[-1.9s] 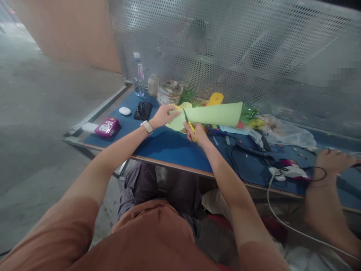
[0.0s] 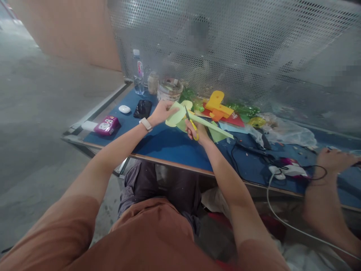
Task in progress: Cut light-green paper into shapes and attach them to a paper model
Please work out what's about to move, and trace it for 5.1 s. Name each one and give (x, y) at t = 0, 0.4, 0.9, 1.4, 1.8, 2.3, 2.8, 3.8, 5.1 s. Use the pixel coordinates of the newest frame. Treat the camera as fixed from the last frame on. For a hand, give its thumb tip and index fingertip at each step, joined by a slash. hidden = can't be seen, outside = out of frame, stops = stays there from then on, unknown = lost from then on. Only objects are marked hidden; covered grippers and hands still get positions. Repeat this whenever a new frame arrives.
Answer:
left hand: (182, 109)/(177, 111) (179, 107)/(172, 112) (180, 107)/(174, 112) (181, 106)/(173, 113) (181, 105)/(172, 113) (182, 106)/(171, 113) (181, 108)/(170, 114) (181, 109)/(173, 115) (181, 110)/(169, 115)

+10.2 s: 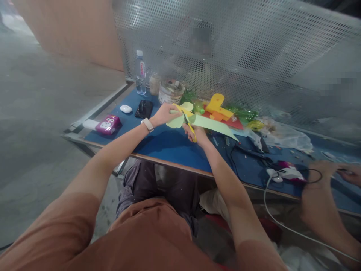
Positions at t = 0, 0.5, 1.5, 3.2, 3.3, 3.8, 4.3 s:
yellow-handled scissors: (190, 126) (190, 127) (210, 111) hidden (222, 90) (207, 78) (180, 89)
large light-green paper sheet: (213, 125) (208, 130) (201, 108) (193, 112) (193, 103) (179, 68) (174, 85)
yellow paper tube model with wings: (183, 111) (183, 112) (180, 110) (176, 111) (181, 115) (180, 112) (179, 112)
left hand: (181, 115)/(179, 116) (180, 117)/(179, 118) (175, 112)/(174, 114) (177, 122)/(176, 124) stops
right hand: (177, 123)/(187, 133) (176, 126)/(186, 132) (200, 113)/(212, 107) unknown

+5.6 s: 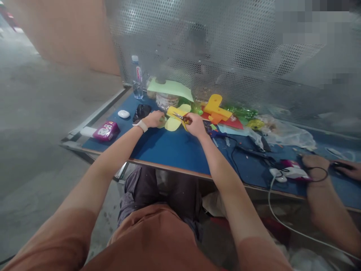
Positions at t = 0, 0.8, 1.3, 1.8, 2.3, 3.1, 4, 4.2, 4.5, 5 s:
yellow-handled scissors: (183, 119) (176, 122) (175, 123) (175, 124) (174, 124) (169, 129) (159, 136) (158, 136) (157, 136) (172, 124)
small light-green oval paper cutout: (161, 123) hidden hidden hidden (148, 136) stops
left hand: (163, 122)/(164, 120) (164, 122)/(165, 116) (164, 126)/(165, 118) (162, 124)/(165, 117) (161, 120)/(163, 119) (163, 121)/(163, 114) (166, 122)/(165, 116) (166, 122)/(166, 116) (164, 120)/(166, 116) (171, 115)/(170, 111)
right hand: (180, 122)/(184, 122) (178, 128)/(178, 125) (177, 128)/(177, 126) (175, 129)/(176, 127) (176, 128)/(177, 127) (162, 134)/(169, 130) (153, 144)/(159, 135) (152, 142)/(159, 136) (150, 140)/(157, 135) (162, 120)/(169, 121)

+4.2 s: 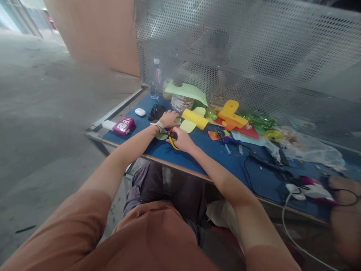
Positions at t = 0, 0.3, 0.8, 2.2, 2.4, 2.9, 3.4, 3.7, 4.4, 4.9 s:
yellow-handled scissors: (170, 136) (169, 135) (186, 125) (195, 122) (195, 122) (195, 123) (195, 123) (204, 120) (209, 119) (211, 119)
small light-green oval paper cutout: (162, 135) (162, 135) (162, 135) (163, 139) (164, 142) (165, 140) (165, 139) (176, 123) (196, 114) (198, 115)
left hand: (179, 124)/(179, 118) (177, 121)/(179, 118) (184, 117)/(185, 113) (164, 133)/(165, 123) (168, 132)/(166, 127) (168, 143)/(168, 131) (163, 137)/(168, 131) (173, 121)/(173, 121) (193, 112)/(190, 116) (195, 112)/(192, 117)
right hand: (164, 141)/(171, 136) (163, 139)/(170, 135) (176, 121)/(182, 122) (186, 118)/(194, 121) (186, 118)/(195, 122) (186, 118)/(195, 122) (186, 117)/(196, 122) (192, 114)/(201, 120) (196, 113)/(205, 119) (199, 111)/(206, 119)

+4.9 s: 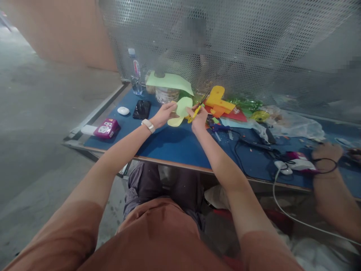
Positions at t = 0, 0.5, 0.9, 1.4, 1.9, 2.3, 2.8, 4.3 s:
yellow-handled scissors: (198, 108) (198, 106) (199, 107) (198, 107) (197, 107) (194, 108) (193, 108) (177, 119)
small light-green oval paper cutout: (184, 106) (184, 107) (184, 107) (184, 106) (182, 107) (180, 108) (176, 108) (168, 98)
left hand: (181, 104)/(179, 109) (185, 109)/(176, 115) (183, 106)/(175, 113) (180, 106)/(176, 112) (181, 104)/(174, 113) (181, 101)/(168, 112) (184, 105)/(177, 114) (171, 91)/(163, 105)
right hand: (185, 102)/(193, 109) (184, 103)/(191, 103) (186, 101)/(192, 105) (186, 101)/(192, 106) (183, 103)/(190, 106) (180, 105)/(187, 108) (177, 106)/(185, 108) (167, 108)/(172, 121)

